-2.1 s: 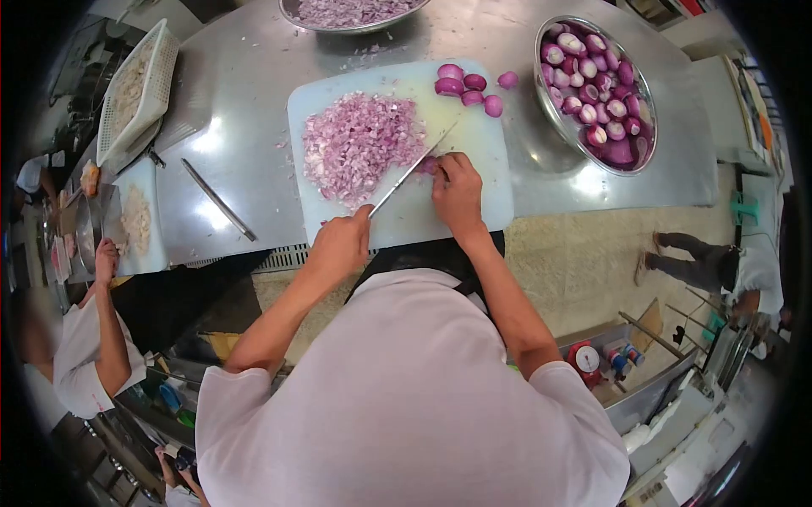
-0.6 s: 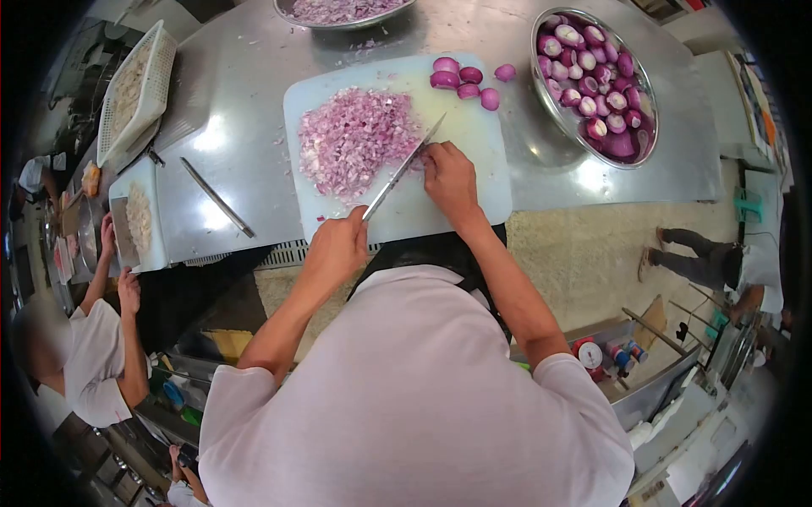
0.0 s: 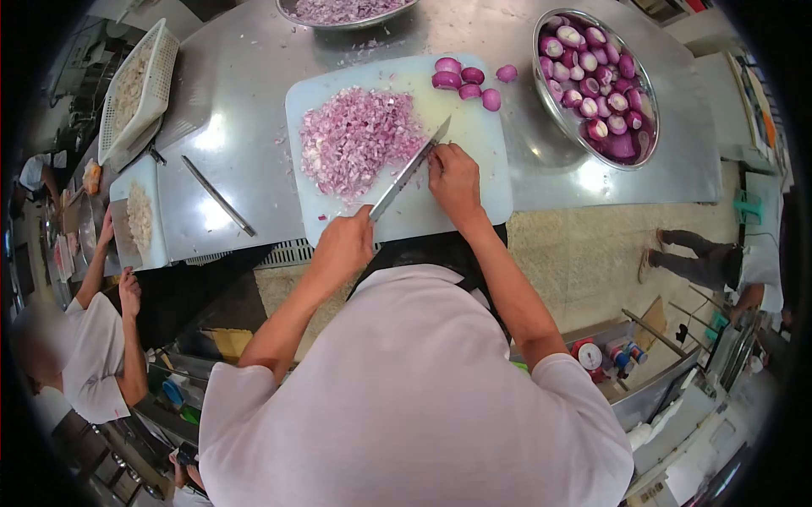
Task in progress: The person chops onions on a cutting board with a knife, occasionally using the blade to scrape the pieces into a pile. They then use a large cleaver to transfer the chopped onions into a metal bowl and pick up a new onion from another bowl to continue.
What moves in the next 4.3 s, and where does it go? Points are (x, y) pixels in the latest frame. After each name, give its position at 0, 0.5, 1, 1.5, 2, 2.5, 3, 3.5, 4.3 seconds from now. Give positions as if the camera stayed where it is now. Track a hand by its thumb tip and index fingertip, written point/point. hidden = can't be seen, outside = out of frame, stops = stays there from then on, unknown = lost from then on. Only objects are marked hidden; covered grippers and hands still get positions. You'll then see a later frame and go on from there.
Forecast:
kitchen knife: (407, 171) (434, 196) (406, 157) (415, 167) (417, 172) (419, 175) (414, 170) (417, 169) (396, 166)
red onion half: (491, 99) (491, 99) (428, 157) (434, 160) (436, 160) (437, 163) (438, 162) stops
left hand: (367, 224)/(371, 211) (393, 237)/(390, 230) (370, 214)/(371, 199) (370, 227)/(373, 212) (369, 228)/(373, 216) (368, 226)/(376, 208) (367, 224)/(374, 208) (370, 226)/(374, 214) (360, 221)/(361, 204)
right hand: (438, 156)/(436, 155) (502, 94)/(503, 85) (437, 158)/(432, 151) (440, 157)/(438, 151) (442, 162)/(442, 155) (446, 165)/(444, 158) (448, 163)/(446, 158) (446, 158)/(442, 152) (440, 162)/(438, 157)

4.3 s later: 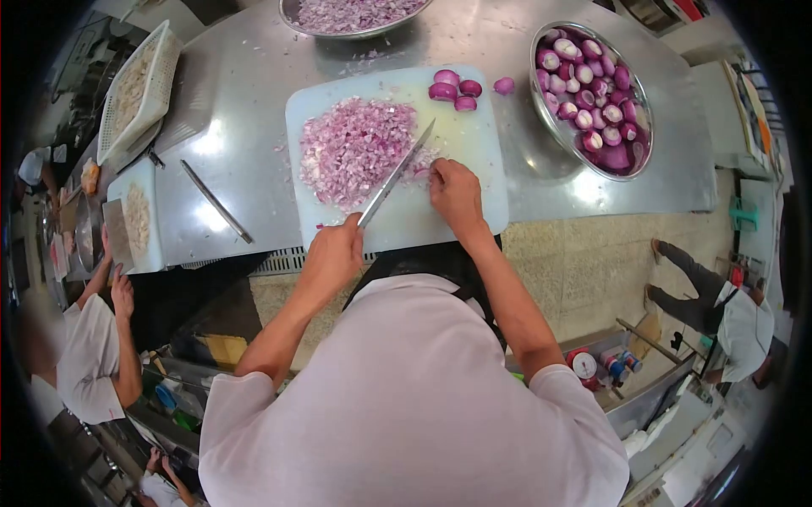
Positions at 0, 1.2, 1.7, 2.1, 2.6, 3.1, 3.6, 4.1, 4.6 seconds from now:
kitchen knife: (395, 176) (416, 177) (394, 160) (379, 163) (412, 171) (412, 174) (415, 177) (422, 175) (426, 178)
red onion half: (441, 91) (441, 91) (439, 92) (423, 134) (418, 164) (420, 166) (425, 169) (429, 173) (433, 175)
left hand: (358, 230)/(360, 214) (376, 228)/(376, 216) (361, 220)/(353, 221) (357, 216)/(349, 206) (385, 223)/(382, 211) (382, 227)/(381, 222) stops
right hand: (437, 173)/(435, 168) (460, 172)/(462, 169) (456, 95)/(453, 84) (434, 135)/(424, 128) (427, 164)/(425, 159) (432, 167)/(427, 159) (434, 169)/(432, 162) (438, 173)/(436, 168) (438, 176)/(437, 170)

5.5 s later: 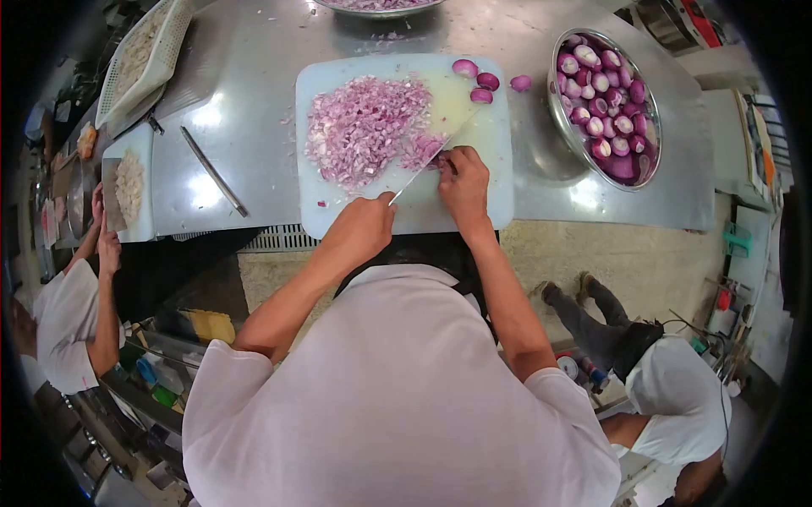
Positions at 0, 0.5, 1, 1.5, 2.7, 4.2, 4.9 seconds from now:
kitchen knife: (429, 161) (434, 153) (433, 148) (438, 153) (395, 143) (431, 160) (432, 165)
red onion half: (481, 95) (481, 95) (481, 95) (481, 95) (479, 95) (440, 160) (444, 162)
left hand: (395, 207)/(393, 199) (398, 201)/(395, 196) (399, 199)/(395, 197) (407, 198)/(400, 202) (368, 198)/(362, 198) (383, 212)/(382, 204) (384, 214)/(381, 204)
right hand: (450, 159)/(446, 152) (451, 162)/(447, 154) (442, 164)/(441, 159) (440, 167)/(440, 165) (493, 96)/(489, 84) (445, 162)/(443, 155) (448, 165)/(448, 158)

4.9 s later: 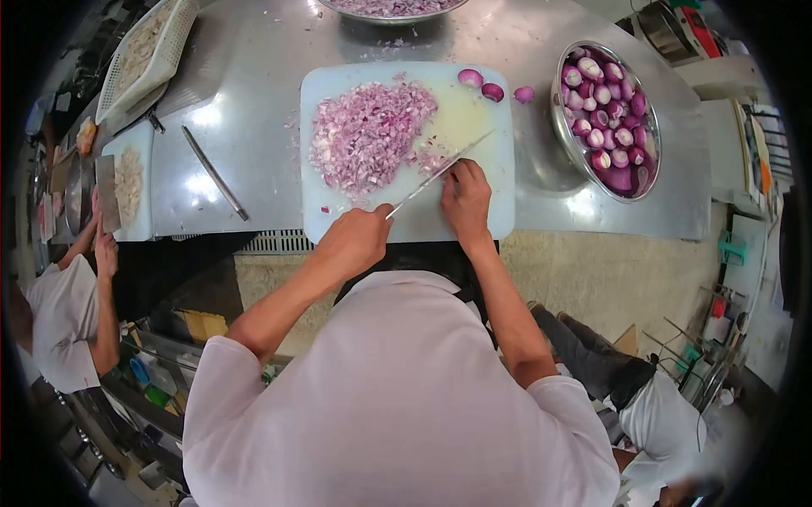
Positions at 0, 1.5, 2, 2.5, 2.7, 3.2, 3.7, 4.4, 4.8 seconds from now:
kitchen knife: (436, 175) (435, 161) (436, 163) (449, 158) (439, 156) (459, 200) (445, 213) (426, 165) (430, 171)
red onion half: (492, 93) (492, 93) (492, 93) (492, 93) (492, 93) (492, 93) (488, 98) (444, 158) (446, 159)
left hand: (388, 222)/(385, 213) (396, 205)/(388, 208) (401, 208)/(394, 210) (411, 200)/(403, 204) (401, 200)/(393, 204) (414, 235)/(414, 226) (402, 250)/(393, 249) (387, 213)/(383, 207) (384, 217)/(384, 205)
right hand: (452, 175)/(452, 168) (456, 168)/(453, 163) (448, 172)/(446, 167) (466, 173)/(463, 170) (499, 164)/(498, 160) (539, 108)/(542, 102) (494, 91)/(494, 82) (453, 156)/(450, 151) (455, 161)/(454, 157)

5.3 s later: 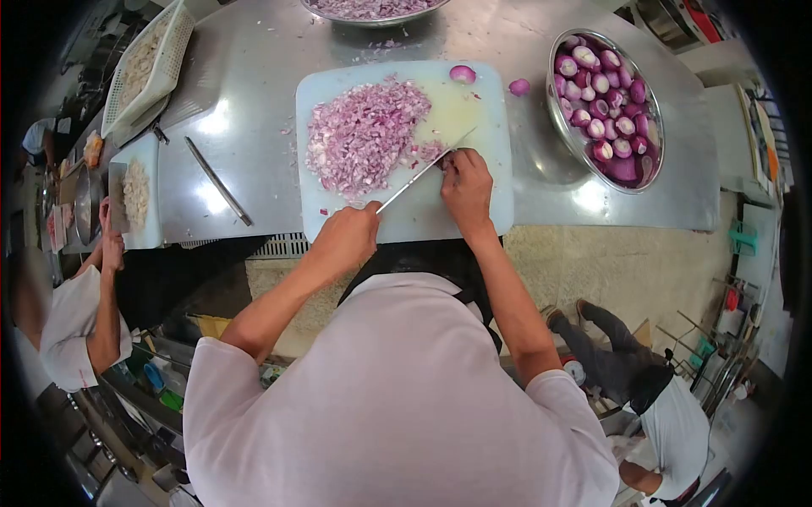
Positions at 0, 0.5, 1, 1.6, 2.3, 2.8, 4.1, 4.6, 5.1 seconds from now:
kitchen knife: (422, 171) (428, 173) (428, 170) (438, 165) (426, 162) (431, 170) (426, 189) (401, 153) (432, 149)
red onion half: (519, 86) (519, 86) (519, 86) (519, 86) (519, 86) (519, 86) (511, 97) (507, 135) (437, 166)
left hand: (378, 217)/(377, 210) (380, 218)/(376, 212) (382, 212)/(381, 206) (397, 210)/(393, 207) (387, 213)/(384, 213) (393, 214)/(388, 215) (388, 229)/(384, 230) (378, 208)/(370, 209) (398, 200)/(390, 200)
right hand: (450, 163)/(449, 157) (454, 165)/(452, 159) (456, 168)/(454, 161) (455, 162)/(452, 157) (447, 162)/(447, 158) (452, 165)/(451, 161) (515, 100)/(508, 92) (503, 139)/(509, 124) (448, 166)/(443, 157)

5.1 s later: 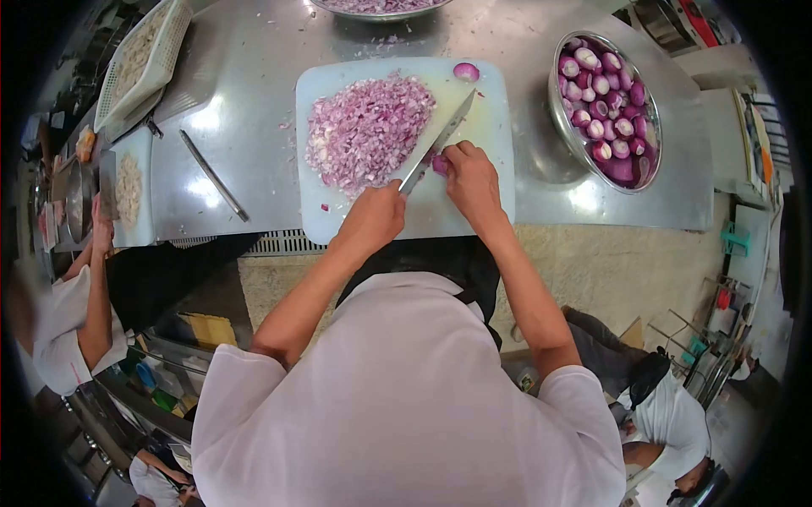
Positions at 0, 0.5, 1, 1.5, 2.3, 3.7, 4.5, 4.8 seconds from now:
kitchen knife: (436, 146) (447, 136) (452, 131) (453, 131) (461, 152) (458, 151) (448, 147) (460, 152)
red onion half: (440, 164) (441, 166) (444, 166) (446, 164) (451, 169) (453, 170) (451, 172) (451, 177)
left hand: (402, 197)/(393, 197) (413, 187)/(405, 189) (424, 182)/(413, 187) (426, 183)/(416, 187) (416, 195)/(412, 190) (418, 195)/(413, 192) (408, 197)/(404, 196) (421, 200)/(416, 198)
right hand: (451, 163)/(447, 155) (454, 166)/(447, 157) (455, 165)/(449, 156) (457, 165)/(452, 158) (456, 170)/(455, 163) (461, 170)/(459, 165) (456, 177)/(454, 170) (453, 178)/(452, 171)

